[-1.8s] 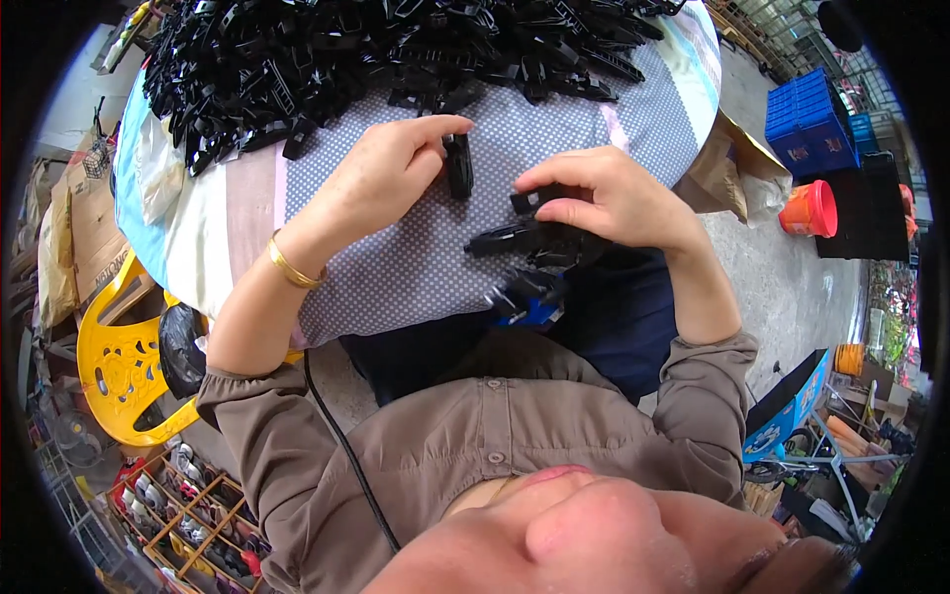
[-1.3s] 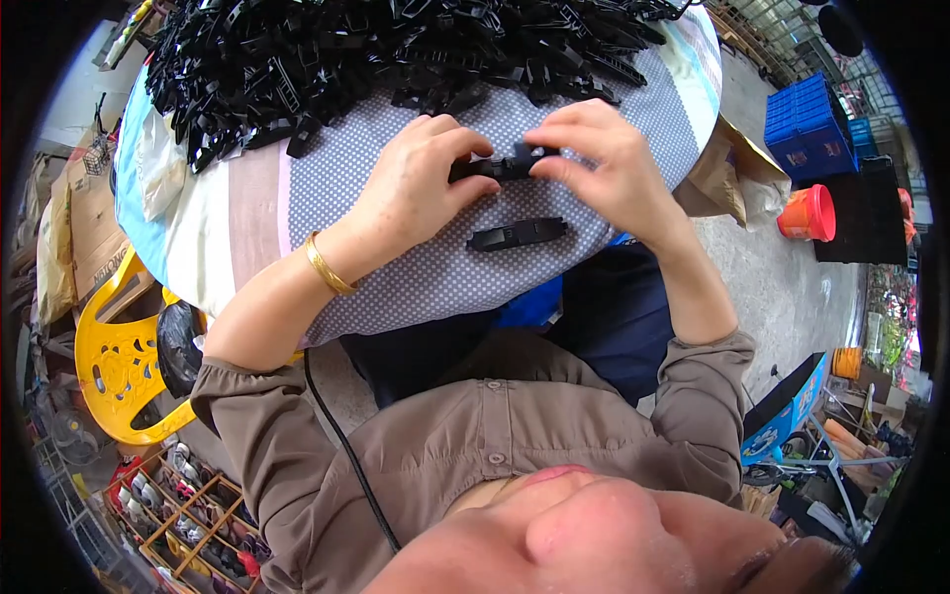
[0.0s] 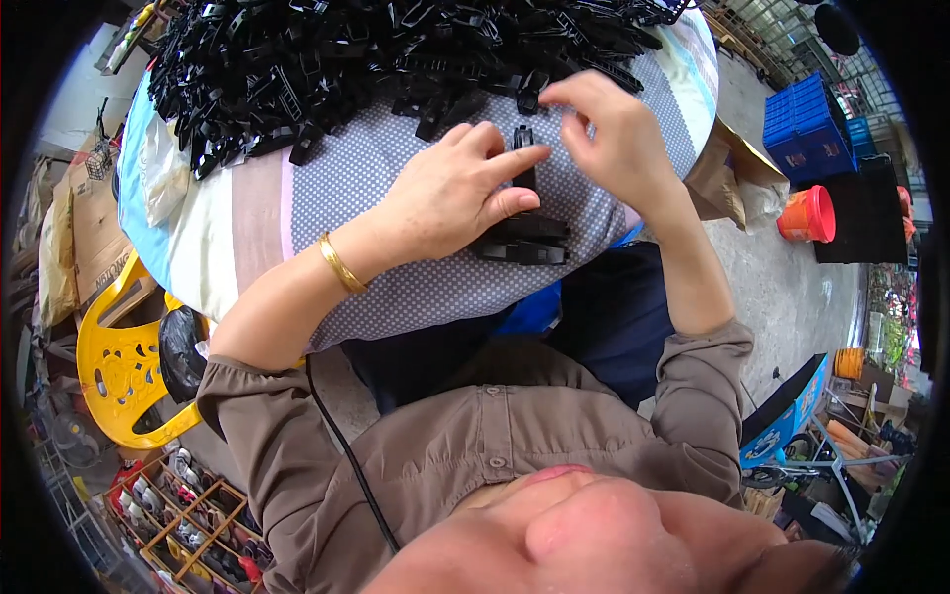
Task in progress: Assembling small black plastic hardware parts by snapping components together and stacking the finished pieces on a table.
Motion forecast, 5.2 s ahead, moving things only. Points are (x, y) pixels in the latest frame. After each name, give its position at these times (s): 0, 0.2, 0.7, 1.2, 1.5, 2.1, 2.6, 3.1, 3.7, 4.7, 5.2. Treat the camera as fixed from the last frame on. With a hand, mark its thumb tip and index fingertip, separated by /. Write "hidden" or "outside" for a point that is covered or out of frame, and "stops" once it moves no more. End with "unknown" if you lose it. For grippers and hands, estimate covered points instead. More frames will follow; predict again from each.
black plastic buckle: (527, 229) (527, 229) (527, 229) (527, 229) (527, 229) (527, 229) (528, 279) hidden hidden hidden hidden
black plastic buckle: (524, 157) (516, 155) (493, 176) (502, 177) (499, 179) (508, 204) (523, 243) hidden hidden hidden hidden
small black plastic clip: (530, 95) (532, 98) (534, 164) (525, 174) (524, 175) hidden hidden hidden hidden hidden hidden
black plastic buckle: hidden hidden hidden hidden hidden hidden hidden hidden (427, 87) (530, 231) (519, 230)
small black plastic clip: hidden hidden hidden hidden hidden hidden hidden hidden (520, 179) (569, 172) (551, 226)
left hand: (531, 205)/(538, 155) (532, 205)/(527, 169) (481, 188)/(476, 163) (477, 190)/(471, 175) (477, 195)/(472, 171) (297, 84)/(258, 68) (417, 90)/(370, 51) (477, 96)/(455, 41) (431, 92)/(432, 65) (521, 244)/(546, 217) (492, 250)/(485, 229)
right hand: (562, 113)/(548, 96) (552, 103)/(529, 77) (541, 180)/(523, 151) (539, 186)/(532, 158) (525, 189)/(518, 161) (439, 183)/(421, 124) (475, 231)/(463, 167) (506, 324)/(503, 250) (530, 197)/(519, 156) (570, 198)/(562, 158) (570, 244)/(556, 210)

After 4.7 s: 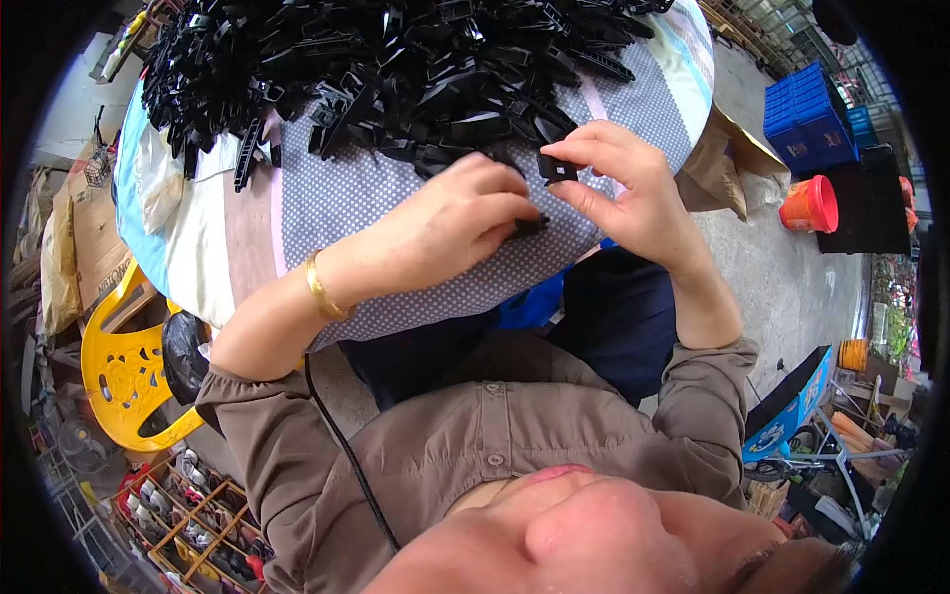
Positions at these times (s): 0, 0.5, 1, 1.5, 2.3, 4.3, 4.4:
small black plastic clip: (557, 165) (541, 221) hidden hidden hidden hidden hidden
black plastic buckle: hidden hidden hidden (488, 160) (522, 197) (538, 267) (539, 266)
small black plastic clip: hidden hidden hidden (546, 179) (568, 147) hidden hidden
left hand: (510, 240)/(535, 212) (481, 247)/(474, 225) (509, 254)/(500, 225) (495, 192)/(527, 153) (485, 224)/(520, 204) (290, 152)/(279, 131) (309, 151)/(299, 128)
right hand: (559, 191)/(550, 151) (561, 239)/(545, 204) (561, 149)/(561, 119) (568, 177)/(549, 174) (573, 156)/(562, 130) (466, 227)/(439, 201) (471, 226)/(448, 199)

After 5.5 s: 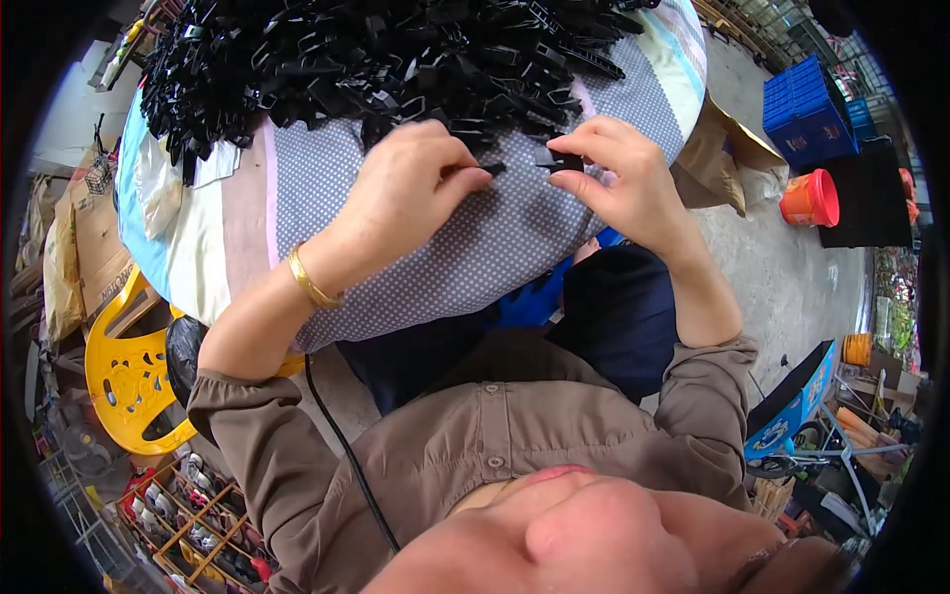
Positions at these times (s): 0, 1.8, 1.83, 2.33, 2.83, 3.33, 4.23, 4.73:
black plastic buckle: (472, 171) (503, 240) stops
black plastic buckle: hidden hidden hidden (467, 138) (448, 130) (491, 208) (526, 256) (526, 256)
small black plastic clip: hidden (542, 120) (543, 120) (559, 174) (560, 167) (534, 204) hidden hidden
black plastic buckle: hidden hidden hidden hidden hidden hidden (623, 65) (510, 188)
left hand: (480, 182)/(464, 179) (429, 158)/(426, 132) (427, 156)/(426, 131) (462, 221)/(483, 182) (430, 150)/(436, 109) (469, 221)/(464, 200) (492, 183)/(475, 147) (489, 210)/(494, 176)
right hand: (558, 183)/(553, 151) (538, 160)/(538, 128) (540, 145)/(542, 113) (563, 184)/(547, 150) (562, 183)/(553, 153) (550, 225)/(537, 192) (621, 73)/(620, 51) (567, 129)/(553, 105)

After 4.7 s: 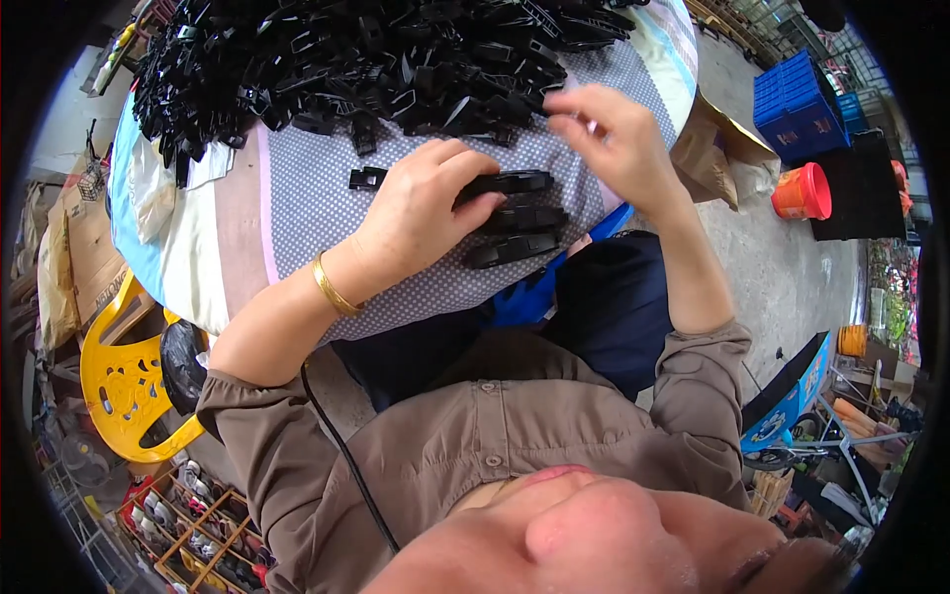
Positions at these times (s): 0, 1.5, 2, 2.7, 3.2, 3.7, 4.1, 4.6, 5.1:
black plastic buckle: (505, 184) (494, 188) (509, 211) (513, 239) stops
black plastic buckle: hidden hidden hidden (482, 179) (483, 184) (490, 182) (508, 203) (517, 216) (517, 216)
small black plastic clip: hidden hidden hidden (513, 106) (523, 173) (527, 174) hidden hidden hidden
black plastic buckle: hidden hidden hidden hidden hidden hidden hidden (512, 66) (493, 181)
left hand: (485, 206)/(489, 172) (477, 207)/(467, 187) (494, 202)/(486, 182) (466, 193)/(469, 169) (472, 198)/(470, 175) (472, 197)/(461, 179) (488, 217)/(482, 196) (488, 179)/(472, 113) (473, 192)/(472, 171)
right hand: (561, 125)/(546, 102) (533, 196)/(519, 169) (543, 108)/(537, 92) (523, 111)/(516, 77) (533, 178)/(514, 164) (545, 185)/(536, 157) (512, 156)/(503, 137) (554, 81)/(554, 63) (516, 125)/(519, 95)

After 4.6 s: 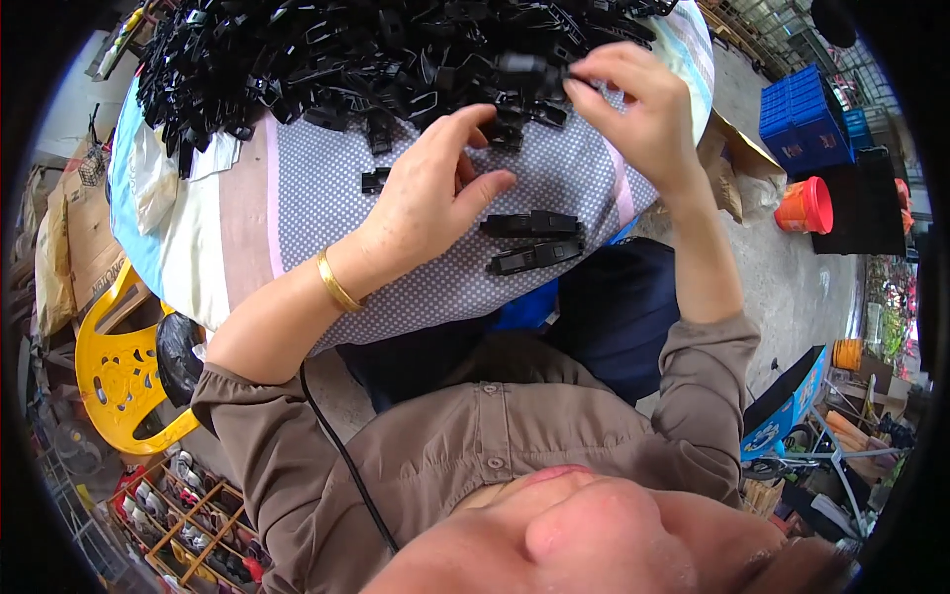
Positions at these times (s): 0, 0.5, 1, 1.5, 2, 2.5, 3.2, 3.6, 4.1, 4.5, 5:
black plastic buckle: (534, 71) (508, 188) (502, 182) (501, 178) (504, 178) (522, 217) (526, 228) stops
small black plastic clip: hidden (538, 112) (536, 178) (545, 170) (538, 170) hidden hidden hidden hidden hidden hidden
black plastic buckle: hidden hidden hidden hidden hidden hidden (517, 107) (481, 128) (507, 174) (504, 178) (512, 211)
left hand: (504, 186)/(490, 117) (487, 198)/(487, 176) (480, 193)/(485, 169) (481, 190)/(483, 167) (478, 189)/(478, 167) (504, 226)/(501, 204) (518, 163)/(503, 134) (478, 156)/(487, 159) (488, 190)/(481, 164) (473, 190)/(469, 171) (483, 227)/(482, 201)
right hand: (576, 89)/(577, 70) (532, 131)/(538, 101) (547, 164)/(533, 154) (547, 186)/(533, 157) (551, 184)/(540, 156) (563, 76)/(566, 52) (551, 144)/(538, 100) (508, 165)/(502, 130) (557, 179)/(549, 152) (550, 180)/(545, 158) (538, 217)/(538, 194)

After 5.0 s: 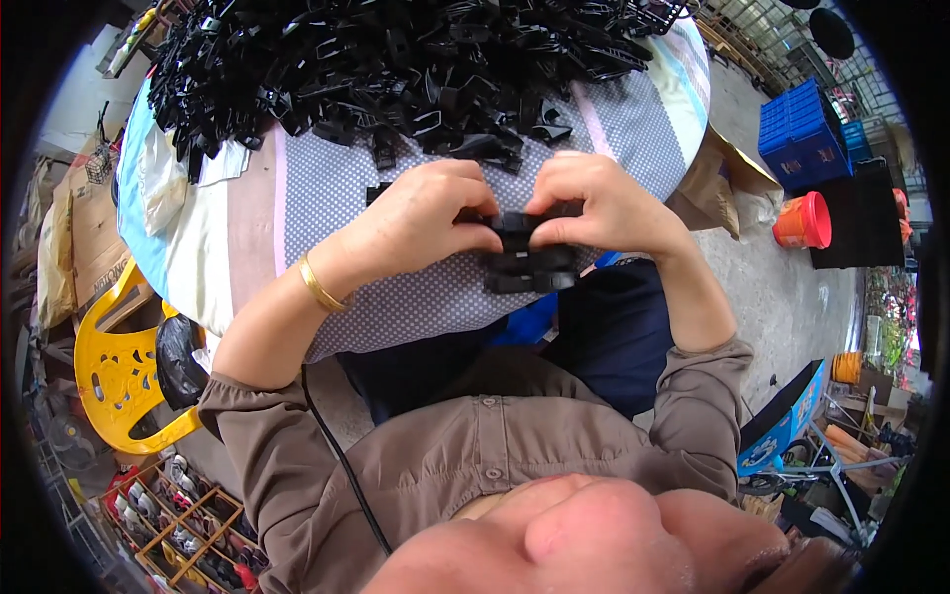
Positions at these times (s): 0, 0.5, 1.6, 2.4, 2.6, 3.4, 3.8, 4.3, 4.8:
black plastic buckle: (514, 226) (520, 280) (520, 280) (520, 280) (520, 280) hidden hidden hidden hidden
black plastic buckle: hidden (399, 105) (490, 196) (507, 210) (509, 237) stops
small black plastic clip: hidden (487, 160) (558, 180) (530, 206) hidden hidden hidden hidden hidden
black plastic buckle: hidden hidden hidden hidden hidden (381, 95) (463, 156) (489, 203) (495, 210)
small black plastic clip: hidden hidden hidden hidden hidden (548, 185) (542, 209) (531, 199) (522, 207)
left hand: (485, 241)/(485, 216) (370, 119)/(371, 99) (473, 207)/(462, 182) (490, 222)/(478, 200) (374, 120)/(371, 91) (374, 98)/(368, 85) (463, 158)/(457, 103) (499, 200)/(471, 186) (482, 220)/(472, 208)
right hand: (538, 232)/(539, 210) (511, 168)/(510, 152) (553, 195)/(546, 168) (530, 213)/(523, 186) (537, 203)/(530, 165) (546, 199)/(542, 171) (539, 219)/(530, 190) (534, 215)/(523, 183) (515, 224)/(511, 196)

